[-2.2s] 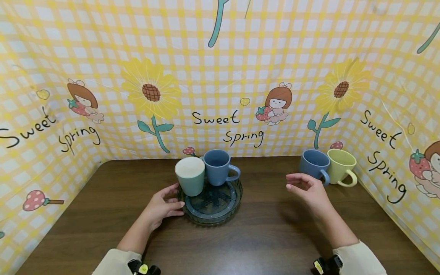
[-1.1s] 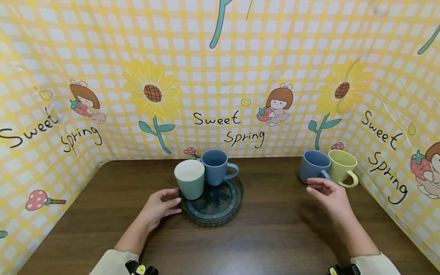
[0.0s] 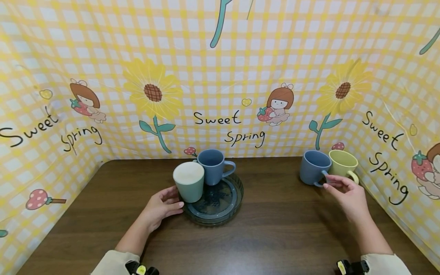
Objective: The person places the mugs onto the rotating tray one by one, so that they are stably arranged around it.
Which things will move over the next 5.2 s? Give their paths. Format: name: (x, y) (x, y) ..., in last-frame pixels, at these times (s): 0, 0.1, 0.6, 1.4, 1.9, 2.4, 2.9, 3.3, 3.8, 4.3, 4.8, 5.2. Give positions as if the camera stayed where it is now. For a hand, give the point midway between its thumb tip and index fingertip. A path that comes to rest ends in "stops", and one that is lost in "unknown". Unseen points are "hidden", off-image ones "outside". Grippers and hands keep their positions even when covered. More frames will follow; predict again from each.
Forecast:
blue mug: (315, 167) (315, 167) (315, 167) (315, 167) (315, 167) (314, 168) (311, 169) (307, 169) (302, 170) (295, 170) (285, 170) (277, 170)
right hand: (315, 179) (316, 179) (319, 178) (315, 175) (313, 175) (313, 177) (310, 179) (308, 179) (304, 181) (298, 181) (291, 182) (283, 182)

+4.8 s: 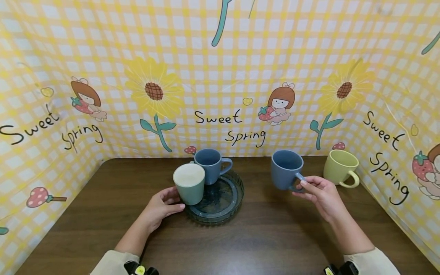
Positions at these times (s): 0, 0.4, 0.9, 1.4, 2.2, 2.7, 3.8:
blue mug: (286, 170) (277, 170) (266, 170) (253, 169) (238, 168) (229, 169) (227, 170)
blue mug: (208, 166) (208, 166) (208, 166) (206, 166) (203, 164) stops
right hand: (291, 181) (284, 181) (273, 181) (260, 179) (244, 176) (236, 175) (235, 176)

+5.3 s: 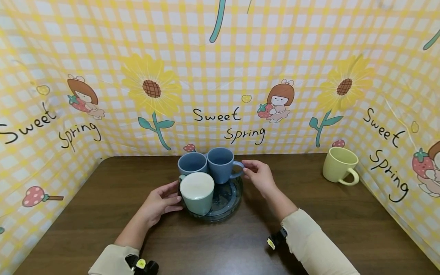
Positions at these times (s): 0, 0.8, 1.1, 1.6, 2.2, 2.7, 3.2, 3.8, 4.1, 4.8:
right hand: (235, 165) (244, 168) (248, 169) (254, 169) (264, 171) (276, 171) (291, 168) (305, 170) (312, 170) (332, 171)

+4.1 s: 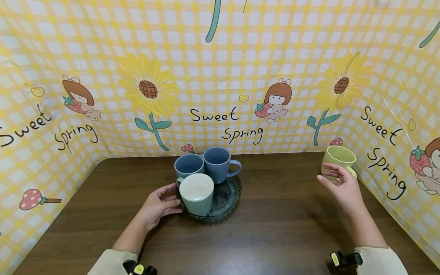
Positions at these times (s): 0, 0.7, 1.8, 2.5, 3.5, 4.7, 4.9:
yellow-green mug: (339, 161) (339, 161) (338, 163) (338, 164) (330, 162) (305, 164) (301, 164)
right hand: (310, 170) (330, 170) (340, 173) (336, 175) (329, 178) (307, 182) (303, 181)

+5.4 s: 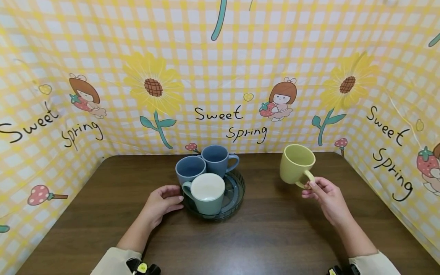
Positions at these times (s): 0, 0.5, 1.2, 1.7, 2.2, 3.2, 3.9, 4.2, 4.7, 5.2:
blue mug: (215, 160) (215, 160) (213, 159) (212, 159) (209, 159) (206, 159) stops
yellow-green mug: (296, 164) (288, 166) (273, 168) (263, 168) (251, 168) (236, 165) (232, 167) stops
mint green mug with white inside: (208, 193) (208, 193) (210, 193) (211, 193) (214, 193) (218, 193) stops
blue mug: (190, 170) (190, 171) (190, 173) (190, 174) (190, 177) (190, 181) stops
right hand: (299, 183) (291, 185) (279, 189) (269, 188) (258, 186) (241, 182) (233, 184) (230, 188) (235, 186) (248, 179)

